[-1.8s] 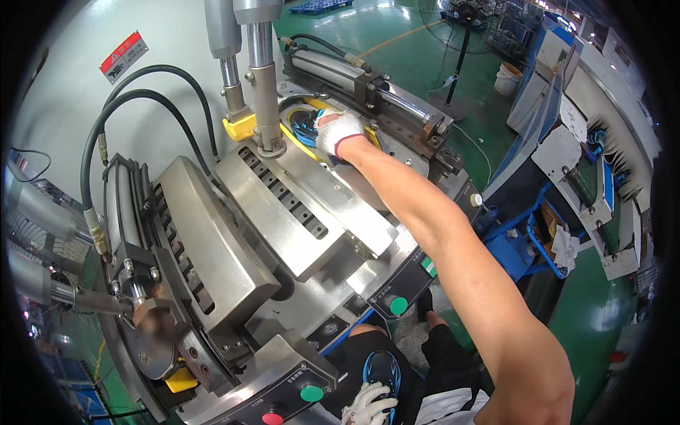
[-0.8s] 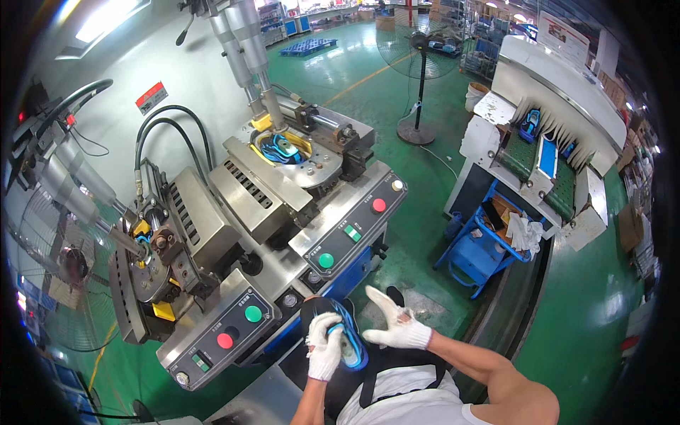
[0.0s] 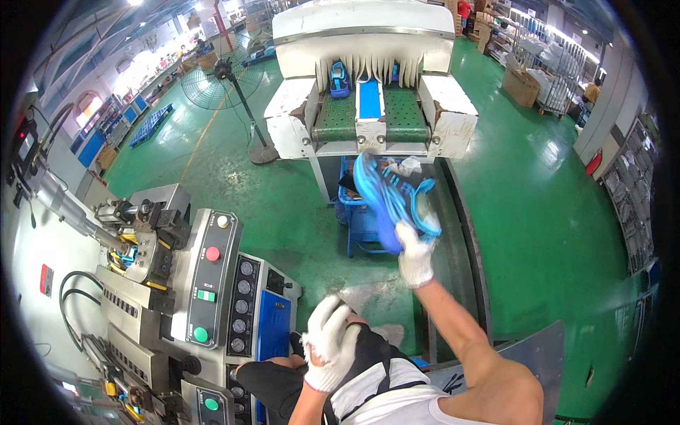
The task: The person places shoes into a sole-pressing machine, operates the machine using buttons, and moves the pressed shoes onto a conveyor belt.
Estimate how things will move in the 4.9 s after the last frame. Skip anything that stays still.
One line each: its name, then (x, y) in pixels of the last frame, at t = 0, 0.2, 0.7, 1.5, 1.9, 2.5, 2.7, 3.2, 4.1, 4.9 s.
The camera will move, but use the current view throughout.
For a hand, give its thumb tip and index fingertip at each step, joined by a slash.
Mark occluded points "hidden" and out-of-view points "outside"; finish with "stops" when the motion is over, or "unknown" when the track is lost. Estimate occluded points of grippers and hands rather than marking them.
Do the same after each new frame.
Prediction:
blue and black sneaker: (393, 202) (411, 118) (410, 96) (402, 84) stops
blue and black sneaker: (124, 400) (124, 400) (124, 400) hidden hidden hidden (150, 403) (125, 412) outside outside
blue and black sneaker: hidden hidden hidden outside outside (274, 405) (284, 389) (267, 386) (143, 388) (137, 398)
left hand: (354, 328)/(345, 308) (321, 357)/(311, 343) (305, 387)/(293, 381) outside outside (145, 411)/(133, 408) (138, 390)/(128, 395) (126, 418)/(113, 421) outside outside
right hand: (398, 227)/(403, 213) (403, 128)/(416, 123) (404, 124)/(424, 117) (275, 366)/(253, 358) outside (289, 404)/(286, 398) (295, 391)/(288, 381) (281, 392)/(270, 366) (135, 387)/(134, 382) (233, 421)/(203, 413)

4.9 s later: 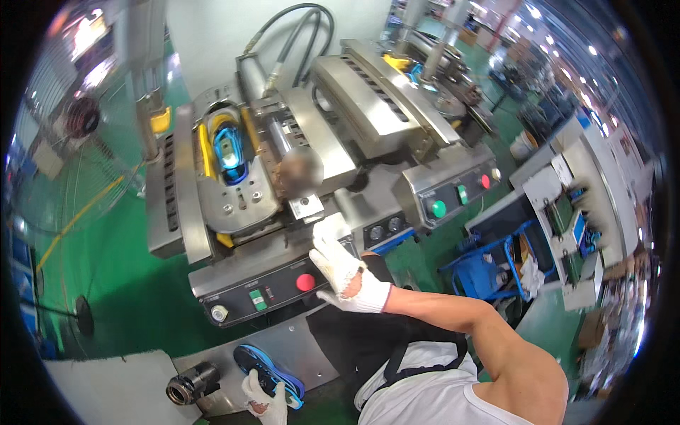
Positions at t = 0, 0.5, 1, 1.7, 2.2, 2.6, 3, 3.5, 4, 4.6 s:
blue and black sneaker: (415, 74) (415, 74) (415, 74) (415, 74) (415, 74) (415, 74) (415, 74) (415, 74) (413, 109) (435, 92)
blue and black sneaker: (269, 374) (349, 345) (526, 263) (576, 201) (571, 197) stops
blue and black sneaker: outside outside outside outside outside outside (312, 408) (411, 294) (445, 297) (459, 268)
left hand: (282, 384)/(258, 372) (322, 342)/(319, 340) (503, 307)/(522, 278) (419, 326)/(415, 310) outside outside (314, 423)/(305, 423) (432, 231)/(441, 193) (396, 96)/(387, 81) (411, 70)/(407, 60)
right hand: (319, 289)/(307, 253) (371, 369)/(351, 321) (514, 282)/(515, 272) (567, 203)/(575, 208) (437, 270)/(439, 255) (399, 290)/(388, 267) (357, 381)/(328, 360) (437, 312)/(431, 293) (454, 306)/(455, 316) (465, 282)/(464, 283)

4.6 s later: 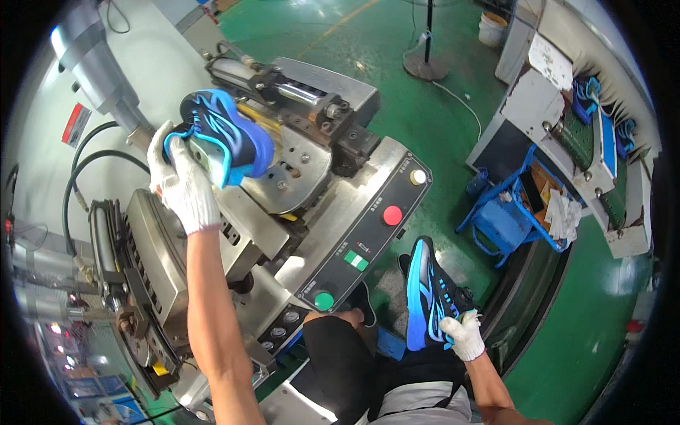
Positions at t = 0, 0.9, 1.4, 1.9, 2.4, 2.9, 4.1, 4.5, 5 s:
blue and black sneaker: (221, 138) (305, 368) (309, 383) (332, 390) (592, 322) (627, 175) hidden hidden (629, 160)
blue and black sneaker: (433, 297) (250, 136) (230, 136) stops
blue and black sneaker: hidden hidden hidden hidden hidden hidden outside outside (300, 415)
left hand: (176, 142)/(169, 128) (329, 396)/(334, 385) (334, 392)/(334, 383) (337, 375)/(335, 368) (525, 400)/(554, 397) (418, 377)/(419, 363) outside outside (194, 383)/(171, 374)
right hand: (439, 323)/(443, 316) (246, 145)/(264, 127) (249, 265)/(237, 211) (358, 362)/(360, 317) (545, 335)/(566, 317) (616, 179)/(626, 191) (335, 377)/(318, 358) outside (334, 414)/(326, 391)

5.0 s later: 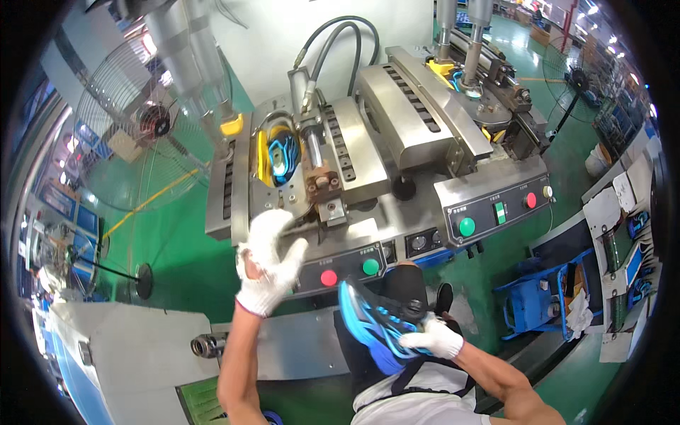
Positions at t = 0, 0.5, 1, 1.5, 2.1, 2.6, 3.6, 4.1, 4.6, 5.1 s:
blue and black sneaker: (282, 156) (268, 167) (232, 188) (278, 362) (276, 355) (277, 353) (604, 291) (622, 237) (630, 228) (630, 228)
blue and black sneaker: (382, 324) (439, 328) (416, 292) (275, 172) (291, 157) (253, 162) hidden hidden hidden hidden
left hand: (298, 238)/(284, 213) (277, 156)/(257, 142) (221, 218)/(196, 196) (287, 373)/(272, 363) (294, 375)/(280, 364) (289, 367)/(275, 356) (551, 331)/(575, 297) (443, 355)/(447, 335) (363, 346)/(360, 340) outside
right hand: (401, 342)/(394, 322) (444, 348)/(440, 325) (424, 320)/(425, 292) (281, 170)/(282, 163) (282, 153)/(292, 147) (282, 282)/(270, 238) (550, 301)/(587, 299) (613, 232)/(617, 249) (504, 278)/(511, 264) (359, 301)/(357, 286)

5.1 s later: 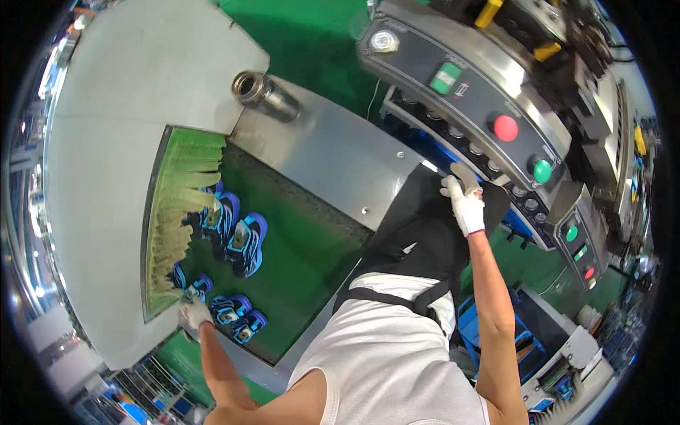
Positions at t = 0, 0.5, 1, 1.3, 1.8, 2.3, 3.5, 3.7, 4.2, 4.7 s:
blue and black sneaker: (630, 166) (630, 166) (630, 166) (630, 166) (630, 166) (610, 151) (500, 228) (498, 224) (494, 236) hidden
blue and black sneaker: (229, 308) (231, 313) (297, 255) (399, 203) (509, 276) (500, 289) (614, 155) (613, 153) (640, 174) (640, 174)
left hand: (193, 292)/(185, 299) (236, 325)/(234, 334) (283, 256)/(277, 251) (367, 212)/(366, 198) (605, 231)/(623, 221) (619, 143)/(620, 139) (473, 248)/(485, 250) (475, 249)/(484, 249) (465, 238)/(480, 242) (441, 223)/(447, 217)
right hand: (451, 178)/(456, 163) (452, 189)/(460, 172) (443, 192)/(453, 172) (417, 241)/(430, 212) (503, 298)/(490, 292) (485, 304)/(473, 312) (611, 157)/(614, 164) (609, 148)/(611, 158) (525, 201)/(554, 188) (554, 388)/(608, 351)

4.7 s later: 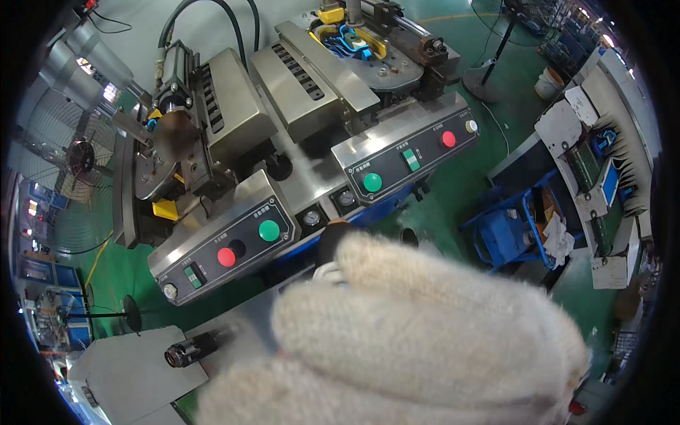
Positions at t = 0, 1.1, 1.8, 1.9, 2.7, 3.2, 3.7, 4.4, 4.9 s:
blue and black sneaker: hidden (356, 279) (419, 276) (458, 269) (607, 155) (601, 148) stops
blue and black sneaker: (152, 123) (152, 123) (152, 123) (152, 123) (152, 123) (152, 123) (152, 123) (152, 123) (183, 156)
blue and black sneaker: (282, 418) (282, 418) (282, 418) (282, 418) (282, 418) (282, 418) (297, 416) (268, 311) (366, 267)
left hand: (335, 296)/(336, 286) (344, 288)/(354, 277) (393, 284)/(405, 274) (439, 282)/(452, 273) (418, 295)/(425, 277) (234, 370)/(231, 369) (300, 421)/outside (268, 313)/(244, 288) (191, 141)/(169, 136)
right hand: (350, 414)/(291, 372) (368, 389)/(337, 309) (418, 338)/(448, 276) (412, 334)/(451, 274) (596, 155)/(600, 168) (474, 232)/(482, 222) (389, 238)/(389, 214) (289, 322)/(297, 296) (392, 307)/(384, 270)

